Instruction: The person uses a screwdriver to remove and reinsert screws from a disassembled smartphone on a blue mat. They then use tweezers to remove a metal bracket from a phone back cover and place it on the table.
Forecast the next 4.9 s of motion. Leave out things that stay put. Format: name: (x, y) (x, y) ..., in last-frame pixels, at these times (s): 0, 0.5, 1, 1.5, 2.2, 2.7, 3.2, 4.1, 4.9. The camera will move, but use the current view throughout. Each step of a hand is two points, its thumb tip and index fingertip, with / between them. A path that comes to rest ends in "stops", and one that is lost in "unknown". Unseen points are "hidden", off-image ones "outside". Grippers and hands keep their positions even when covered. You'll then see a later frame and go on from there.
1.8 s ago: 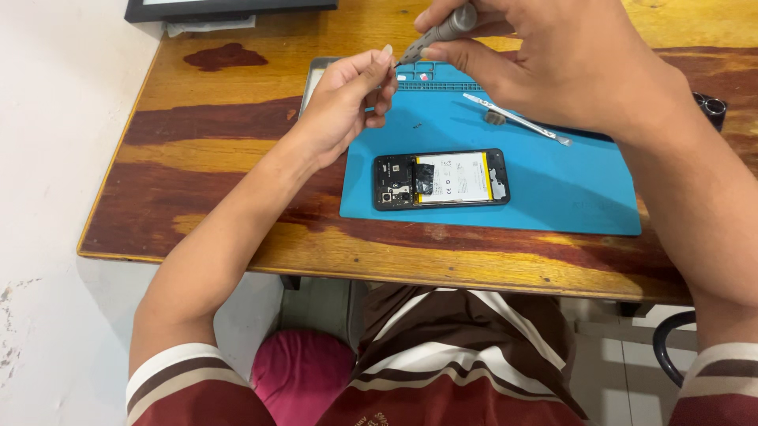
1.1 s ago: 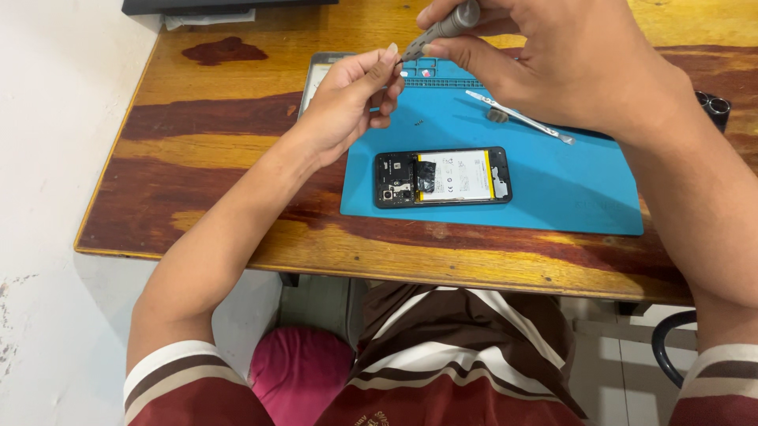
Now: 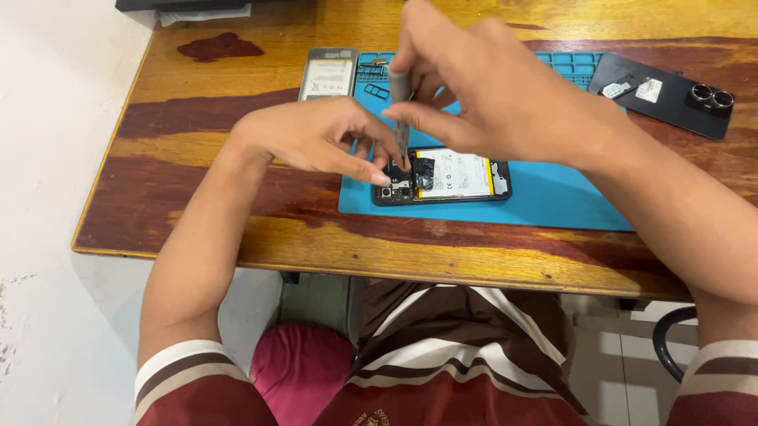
grey precision screwdriver: (402, 116) (399, 159) (399, 163) (400, 163) (411, 168) (406, 170) (410, 170) (405, 170) (492, 65)
left hand: (380, 187)/(398, 172) (396, 203)/(387, 185) (396, 204)/(379, 183) (391, 199)/(375, 177) (382, 165)/(390, 155) (377, 155)/(395, 145) (379, 154)/(400, 141) (409, 130)/(408, 117) (411, 110)/(400, 104)
right hand: (395, 112)/(410, 64) (392, 159)/(395, 120) (396, 164)/(393, 125) (397, 174)/(379, 137) (409, 180)/(399, 174) (386, 174)/(376, 163) (397, 180)/(386, 163) (391, 186)/(378, 168) (481, 88)/(468, 49)

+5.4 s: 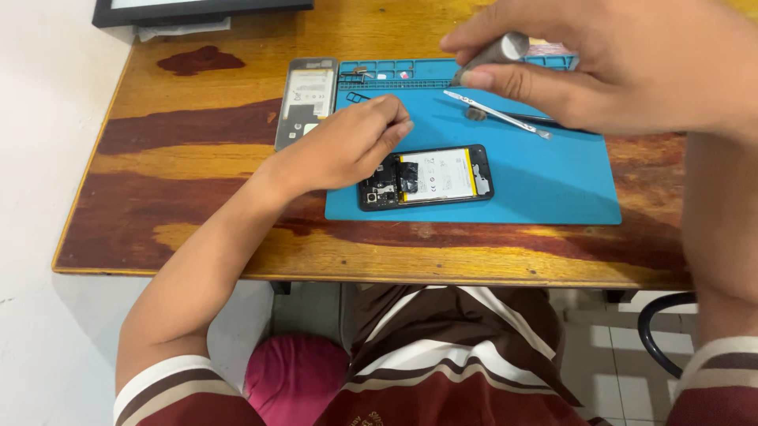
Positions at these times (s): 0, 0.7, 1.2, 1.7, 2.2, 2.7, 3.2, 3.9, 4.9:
grey precision screwdriver: (488, 60) (552, 86) (510, 119) (515, 121) (511, 121) (516, 118) (518, 118) (521, 119) (539, 148)
left hand: (407, 131)/(395, 129) (449, 98)/(455, 117) (448, 90)/(449, 113) (454, 89)/(456, 115) (454, 92)/(456, 114) (455, 96)/(457, 118) (455, 98)/(455, 118) (457, 102)/(455, 115) (472, 203)/(475, 187)
right hand: (480, 87)/(471, 48) (536, 107)/(535, 78) (509, 141)/(509, 108) (511, 139)/(512, 112) (510, 138)/(511, 113) (516, 135)/(516, 113) (519, 135)/(518, 113) (522, 131)/(519, 111) (533, 144)/(534, 138)

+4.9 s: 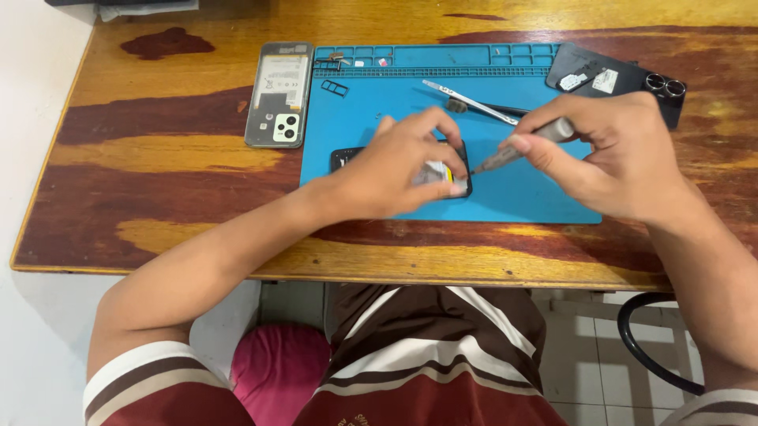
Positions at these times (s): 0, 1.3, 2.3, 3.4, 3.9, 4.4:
grey precision screwdriver: (526, 144) (506, 176) (504, 166) (512, 151) (506, 134) (505, 133)
left hand: (456, 201)/(459, 183) (380, 88)/(389, 85) (379, 118)/(368, 116) (373, 106)/(365, 100) (415, 135)/(406, 133) (425, 106)/(423, 127)
right hand: (520, 140)/(521, 134) (498, 185)/(480, 164) (495, 174)/(482, 150) (497, 160)/(486, 139) (498, 152)/(494, 121) (502, 152)/(508, 120)

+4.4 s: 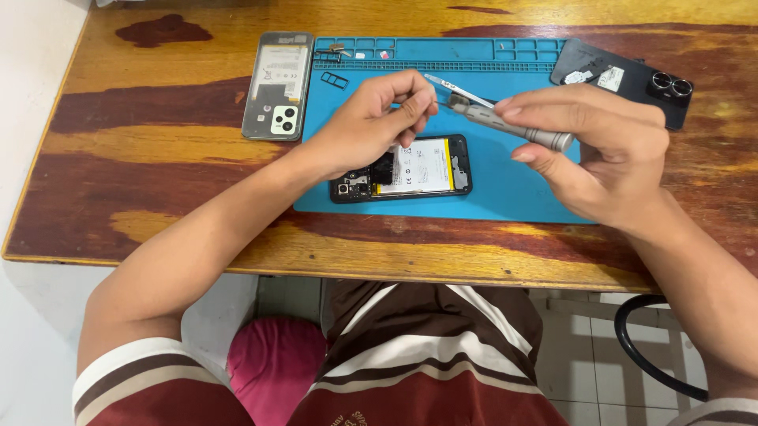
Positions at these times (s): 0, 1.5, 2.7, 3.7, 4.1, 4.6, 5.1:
grey precision screwdriver: (512, 124) (512, 125) (508, 117) (484, 87) (481, 101) (483, 95) (479, 105)
left hand: (430, 96)/(427, 118) (436, 103)/(434, 117) (439, 162)/(449, 136) (445, 156)/(450, 131) (356, 67)/(366, 62) (372, 106)/(376, 100) (392, 105)/(378, 99)
right hand: (509, 145)/(515, 111) (511, 141)/(515, 110) (496, 120)/(502, 103) (479, 90)/(466, 81) (473, 107)/(461, 92) (470, 99)/(462, 89) (464, 110)/(460, 95)

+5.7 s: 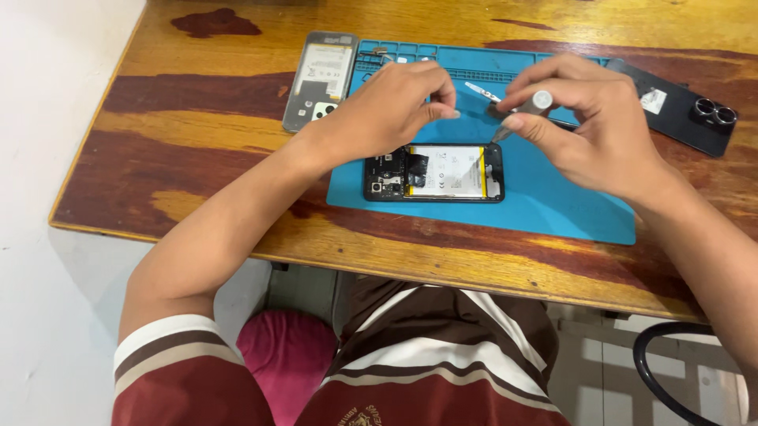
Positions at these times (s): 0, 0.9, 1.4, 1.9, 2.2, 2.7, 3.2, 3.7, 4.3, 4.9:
left hand: (458, 116)/(443, 104) (460, 78)/(442, 100) (467, 94)/(447, 114) (474, 111)/(449, 128) (474, 110)/(449, 127) (465, 91)/(445, 109) (380, 127)/(345, 146) (401, 121)/(372, 141) (402, 113)/(375, 130) (408, 108)/(380, 126)
right hand: (509, 121)/(508, 110) (505, 114)/(507, 102) (499, 115)/(496, 104) (503, 109)/(502, 102) (502, 112)/(505, 106) (498, 119)/(499, 107) (498, 122)/(498, 110) (505, 110)/(501, 100) (502, 103)/(502, 103) (501, 110)/(501, 104)

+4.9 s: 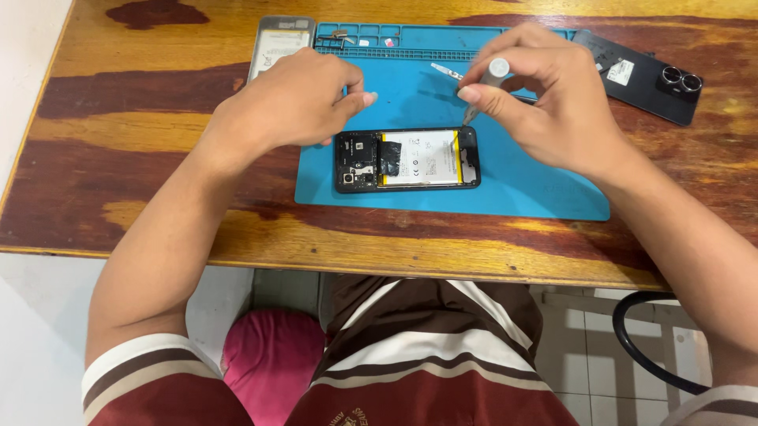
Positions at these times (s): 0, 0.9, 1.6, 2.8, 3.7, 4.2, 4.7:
grey precision screwdriver: (486, 89) (491, 84) (489, 94) (503, 87) (403, 92) (395, 101) (395, 102)
left hand: (373, 94)/(345, 116) (408, 76)/(391, 109) (421, 68)/(411, 101) (427, 70)/(416, 99) (379, 98)/(355, 148) (361, 101)/(322, 109) (361, 105)/(329, 106)
right hand: (467, 92)/(467, 85) (475, 90)/(486, 72) (481, 109)/(493, 77) (510, 95)/(512, 73) (393, 79)/(395, 80) (384, 96)/(389, 100) (383, 100)/(388, 102)

